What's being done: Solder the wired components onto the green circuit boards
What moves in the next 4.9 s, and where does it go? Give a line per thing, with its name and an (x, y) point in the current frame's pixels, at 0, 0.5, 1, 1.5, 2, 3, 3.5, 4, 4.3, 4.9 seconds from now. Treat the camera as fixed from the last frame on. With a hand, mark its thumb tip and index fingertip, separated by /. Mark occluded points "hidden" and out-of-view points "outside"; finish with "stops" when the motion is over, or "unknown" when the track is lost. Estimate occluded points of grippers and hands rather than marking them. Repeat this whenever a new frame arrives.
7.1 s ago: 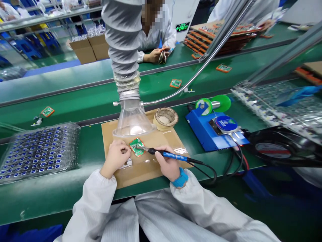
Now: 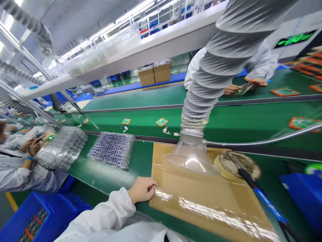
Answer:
blue soldering iron: (259, 192) (259, 192) (259, 192) (270, 199) (278, 204) (209, 196) (201, 192) (213, 194) (210, 194) (211, 196)
green circuit board in orange case: (162, 122) (162, 122) (156, 125) (174, 180) (185, 182) (186, 177) (185, 174) (191, 175) stops
white wired component: (166, 130) (163, 129) hidden hidden hidden (166, 170) stops
small blue square component: hidden hidden hidden hidden hidden (118, 156) (129, 156) (186, 184) hidden hidden
left hand: (155, 189)/(159, 189) (158, 133)/(159, 132) (157, 126)/(157, 129) (165, 167)/(165, 171) (173, 180)/(178, 175) (121, 156)/(122, 157) (128, 158)/(128, 158) (191, 188)/(187, 189) (189, 188)/(188, 190) (187, 184)/(187, 188)

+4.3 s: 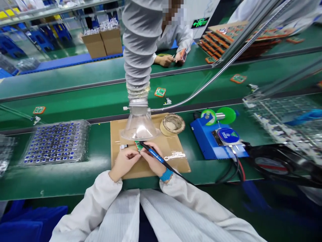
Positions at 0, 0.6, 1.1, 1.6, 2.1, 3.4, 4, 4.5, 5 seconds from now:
blue soldering iron: (154, 153) (154, 154) (169, 154) (163, 155) (162, 155) (177, 154) stops
green circuit board in orange case: (139, 146) (140, 146) (142, 146) (143, 147) (144, 148) (144, 148) (138, 147) (102, 105) (93, 107)
green circuit board in orange case: (160, 92) (160, 92) (160, 92) (160, 92) (160, 92) (160, 92) (160, 92) (160, 92) (117, 98)
white wired component: (123, 147) (123, 147) (123, 140) hidden hidden hidden hidden (97, 107) (86, 114)
left hand: (140, 155)/(140, 157) (139, 153)/(139, 156) (135, 146)/(135, 150) (135, 146)/(134, 150) (135, 145)/(135, 147) (134, 145)/(134, 148) (129, 146)/(127, 148) (102, 106)/(102, 106) (112, 110)/(112, 114)
right hand: (141, 152)/(145, 144) (141, 152)/(143, 146) (159, 150)/(158, 149) (153, 152)/(152, 151) (152, 153)/(152, 152) (170, 151)/(170, 150) unknown

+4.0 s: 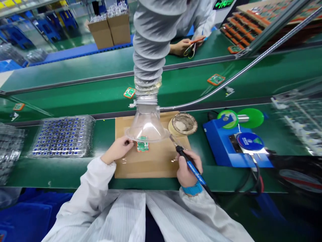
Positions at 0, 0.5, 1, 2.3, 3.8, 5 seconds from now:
blue soldering iron: (187, 162) (186, 163) (186, 161) hidden (164, 159) (168, 165)
green circuit board in orange case: (142, 144) (103, 93) (72, 111) stops
green circuit board in orange case: (130, 93) (130, 93) (122, 99) hidden (144, 153) (146, 149)
white wired component: hidden (98, 96) (63, 117) stops
white wired component: (178, 101) (178, 101) (178, 101) (178, 101) (178, 101) (126, 141)
left hand: (133, 144)/(131, 146) (107, 101)/(107, 101) (117, 105)/(117, 110) (74, 154)/(75, 152) (146, 158)/(145, 160) (139, 149)/(138, 152)

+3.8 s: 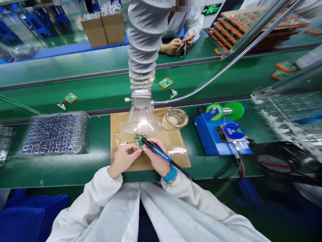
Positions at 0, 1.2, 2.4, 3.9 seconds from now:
blue soldering iron: (159, 151) (163, 156) (163, 157) (185, 155)
white wired component: (122, 143) (122, 135) (122, 135) (120, 136)
left hand: (142, 150)/(141, 153) (134, 143)/(134, 147) (134, 143)/(134, 147) (131, 144)/(131, 147)
right hand: (144, 148)/(147, 141) (153, 152)/(153, 151) (153, 152)/(153, 151) (174, 145)/(178, 139)

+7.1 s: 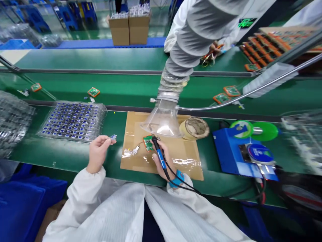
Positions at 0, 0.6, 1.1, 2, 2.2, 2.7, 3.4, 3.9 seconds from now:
blue soldering iron: hidden (171, 158) (172, 157) (171, 157) (172, 157) (185, 158) (181, 163) (180, 163)
white wired component: (132, 152) (132, 152) (132, 152) (132, 152) (132, 152) (138, 133) (143, 150) (143, 150)
small blue square component: (113, 138) (142, 144) hidden hidden hidden hidden hidden hidden
left hand: (109, 139)/(109, 140) (143, 142)/(138, 145) (156, 151)/(156, 155) (159, 155)/(155, 159) (157, 155)/(155, 157) (148, 145)/(148, 149) stops

